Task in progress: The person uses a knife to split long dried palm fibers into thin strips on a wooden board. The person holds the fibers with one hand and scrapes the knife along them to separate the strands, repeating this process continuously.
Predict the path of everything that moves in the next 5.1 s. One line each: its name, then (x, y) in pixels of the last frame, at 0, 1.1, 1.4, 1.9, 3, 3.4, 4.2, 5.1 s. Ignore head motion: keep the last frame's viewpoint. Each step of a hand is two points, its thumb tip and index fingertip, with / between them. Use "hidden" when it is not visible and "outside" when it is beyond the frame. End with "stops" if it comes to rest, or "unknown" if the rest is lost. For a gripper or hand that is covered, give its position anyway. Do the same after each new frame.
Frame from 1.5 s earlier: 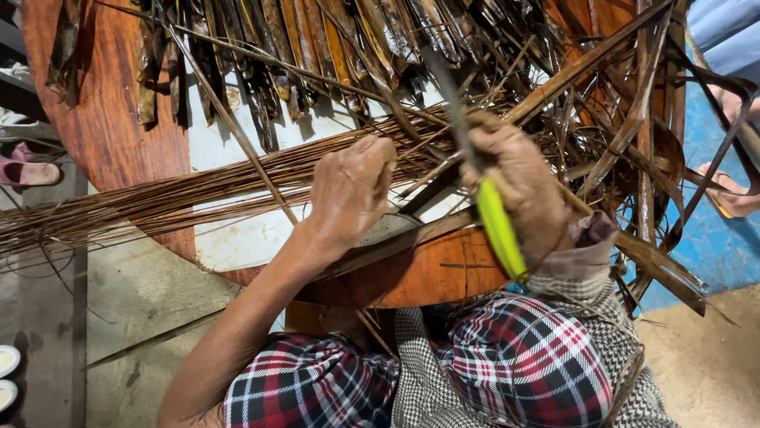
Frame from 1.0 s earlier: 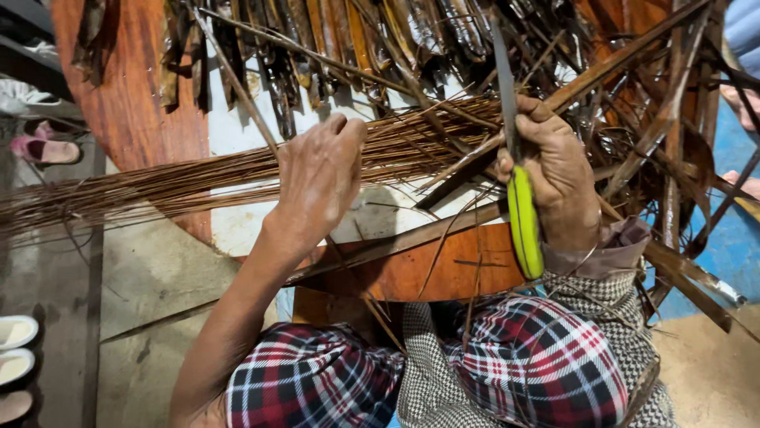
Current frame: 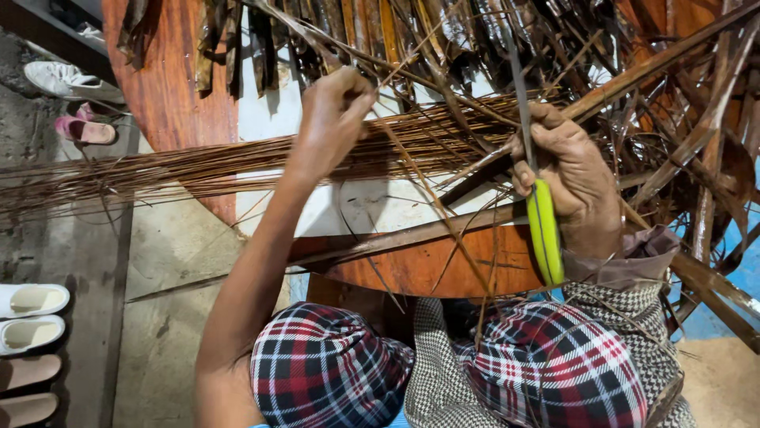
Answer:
knife with green handle: (534, 169) (528, 171) (528, 171) (535, 171) (549, 155) (547, 154) (551, 155) (535, 167)
dried brown palm leaf strip: (617, 83) (635, 81) (634, 82) (642, 74) (668, 78) (662, 80) (635, 80) (576, 83)
thin palm leaf rib: (362, 101) (257, 133) (270, 128) (270, 128) hidden hidden hidden hidden
left hand: (368, 96)/(371, 100) (318, 142)/(330, 142) (374, 128)/(387, 131) (453, 116)/(458, 106) (448, 78)/(448, 78) (447, 42)/(456, 43) outside (446, 134)/(447, 135)
right hand: (532, 131)/(524, 110) (531, 130)/(527, 119) (529, 132)/(525, 120) (540, 127)/(533, 114) (563, 119)/(563, 117) (560, 123)/(565, 119) (564, 121)/(568, 117) (534, 135)/(537, 104)

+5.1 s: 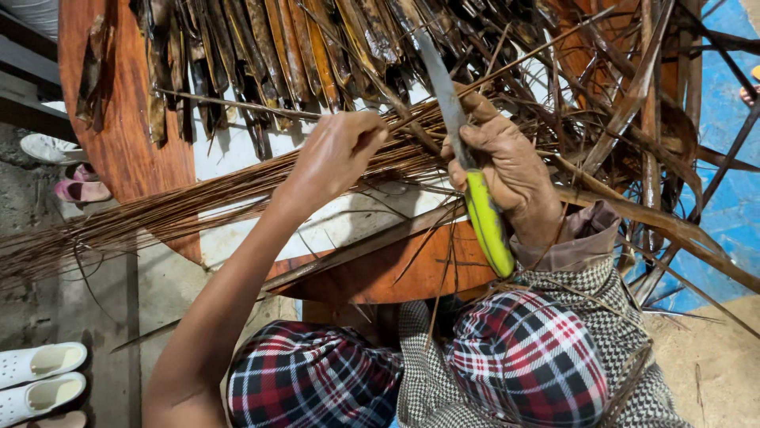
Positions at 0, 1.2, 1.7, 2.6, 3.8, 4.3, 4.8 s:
knife with green handle: (468, 162) (433, 188) (446, 185) (513, 143) (453, 181) (439, 190) (438, 189)
dried brown palm leaf strip: (487, 78) (463, 90) (477, 90) (461, 114) (452, 84) stops
left hand: (380, 144)/(383, 144) (404, 138)/(399, 131) (401, 147)/(396, 147) (355, 174)/(356, 169) (399, 133)/(405, 132) (401, 135)/(401, 138) (408, 140)/(409, 137)
right hand: (461, 132)/(457, 103) (422, 160)/(418, 132) (429, 155)/(425, 137) (523, 102)/(521, 91) (441, 150)/(434, 113) (427, 164)/(419, 133) (426, 165)/(422, 138)

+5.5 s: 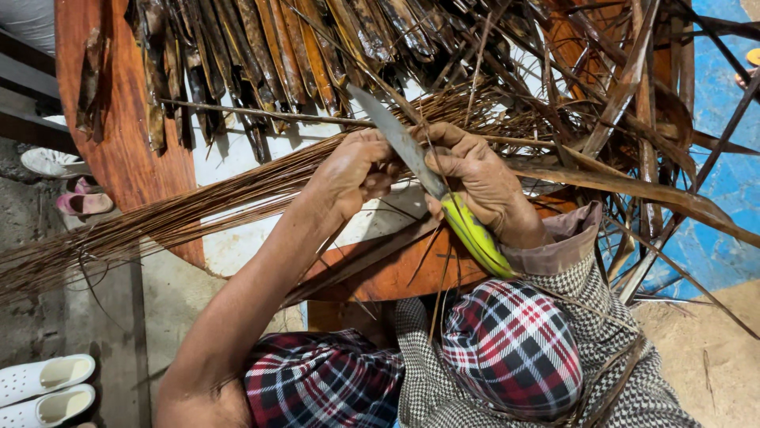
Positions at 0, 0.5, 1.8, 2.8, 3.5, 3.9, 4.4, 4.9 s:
knife with green handle: (437, 187) (476, 158) (500, 141) (498, 150) (484, 158) (450, 170) (462, 142) (460, 149)
dried brown palm leaf strip: (439, 95) (439, 124) (413, 117) (479, 52) (443, 81) (460, 78) (466, 77) (453, 86)
left hand: (396, 150)/(397, 149) (380, 167)/(377, 178) unknown
right hand: (425, 162)/(420, 142) (473, 124)/(471, 105) (503, 110)/(497, 107) (504, 114)/(494, 93) (478, 123)/(466, 104) (439, 139)/(433, 116) (462, 108)/(460, 86) (463, 113)/(461, 88)

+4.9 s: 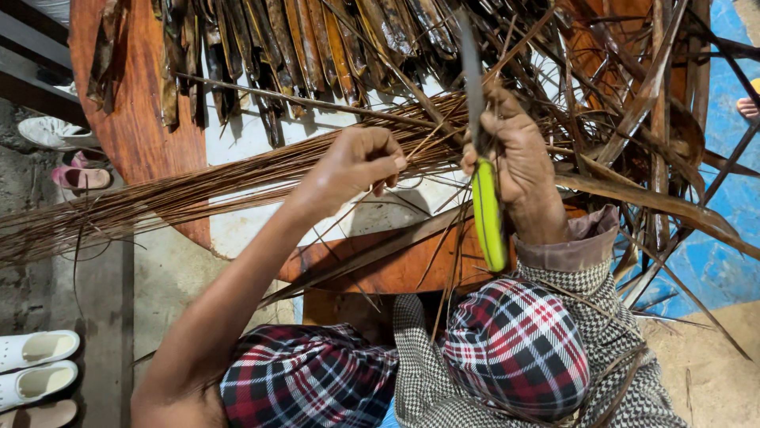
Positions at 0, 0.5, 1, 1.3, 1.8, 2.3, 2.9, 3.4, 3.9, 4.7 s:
knife with green handle: (480, 150) (454, 175) (458, 176) (480, 165) (472, 165) (448, 182) (483, 158) (469, 169) stops
dried brown palm leaf strip: (481, 86) (475, 74) (477, 85) (482, 96) (477, 90) (491, 94) (504, 92) (514, 85) (517, 89) (465, 82)
left hand: (401, 167)/(401, 169) (412, 140)/(418, 138) (402, 152)/(406, 154) (376, 171)/(380, 171) (369, 159)/(368, 154) (389, 144)/(397, 148) (357, 173)/(362, 168) (354, 168)/(359, 165) (367, 172)/(370, 164) (378, 149)/(383, 151)
right hand: (486, 114)/(487, 89) (443, 144)/(438, 118) (446, 144)/(440, 122) (473, 131)/(472, 113) (470, 129)/(467, 106) (437, 152)/(431, 135) (484, 124)/(483, 108) (459, 140)/(459, 126) (465, 134)/(462, 117) (462, 133)/(458, 106)

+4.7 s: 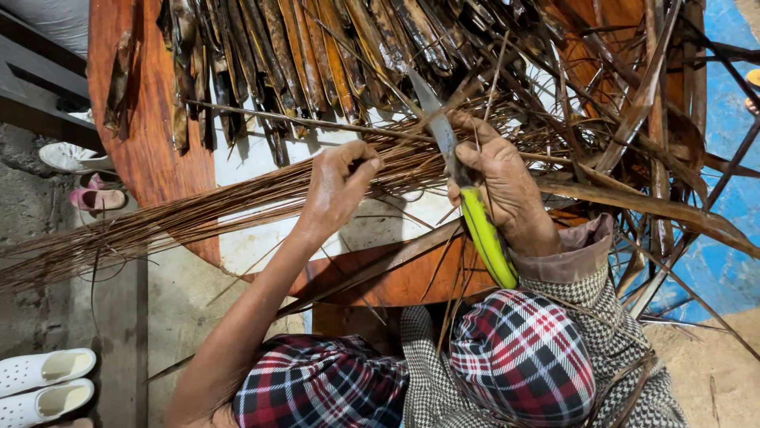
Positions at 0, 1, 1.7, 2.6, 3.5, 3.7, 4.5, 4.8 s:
knife with green handle: (462, 181) (469, 177) (451, 191) (489, 165) (462, 182) (460, 183) (482, 168) (490, 162)
dried brown palm leaf strip: (457, 99) (464, 116) (478, 119) (501, 102) (459, 121) (445, 132) (456, 129) (464, 127)
left hand: (376, 167)/(380, 168) (363, 181)/(367, 187) (375, 169)/(375, 169) (332, 192)/(336, 190) (386, 164)/(389, 160) (386, 165)/(389, 166) (371, 189)/(373, 192) (349, 184)/(351, 186)
right hand: (457, 148)/(452, 122) (465, 141)/(462, 130) (442, 158)/(438, 136) (491, 130)/(488, 119) (457, 150)/(455, 132) (453, 152)/(450, 133) (482, 136)/(481, 115) (490, 130)/(490, 106)

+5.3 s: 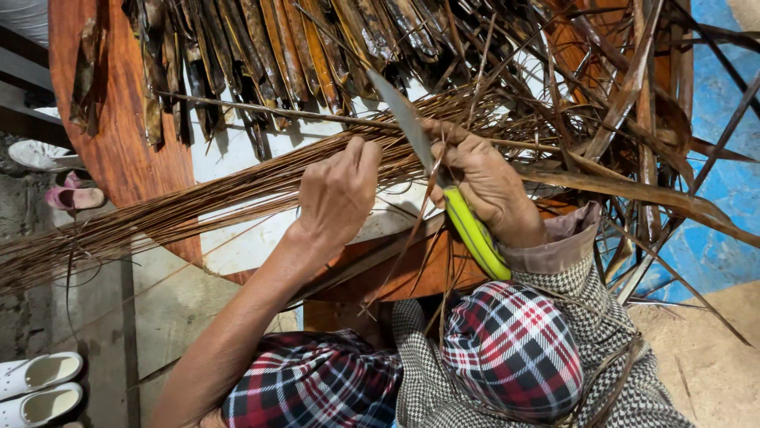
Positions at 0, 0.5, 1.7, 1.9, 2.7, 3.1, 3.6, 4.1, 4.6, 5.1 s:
knife with green handle: (443, 180) (466, 168) (452, 177) (454, 177) (463, 169) (449, 178) (475, 163) (469, 163) (445, 181) (501, 144)
dried brown palm leaf strip: (439, 137) (454, 134) (438, 135) (438, 133) (438, 138) (433, 140) (449, 136) (440, 138) (429, 117) (466, 129)
left hand: (368, 154)/(370, 165) (349, 177)/(354, 185) (383, 158)/(387, 162) (380, 169)/(380, 174) (345, 187)/(349, 184) (361, 179)/(364, 179) (330, 187)/(332, 190) (353, 189)/(352, 178) (421, 142)/(432, 126) (382, 173)/(386, 172)
right hand: (432, 145)/(425, 126) (463, 141)/(455, 121) (443, 148)/(438, 129) (443, 149)/(440, 129) (458, 129)/(446, 108) (438, 149)/(432, 129) (478, 127)/(474, 107) (467, 129)/(466, 109) (436, 148)/(431, 123) (501, 116)/(496, 102)

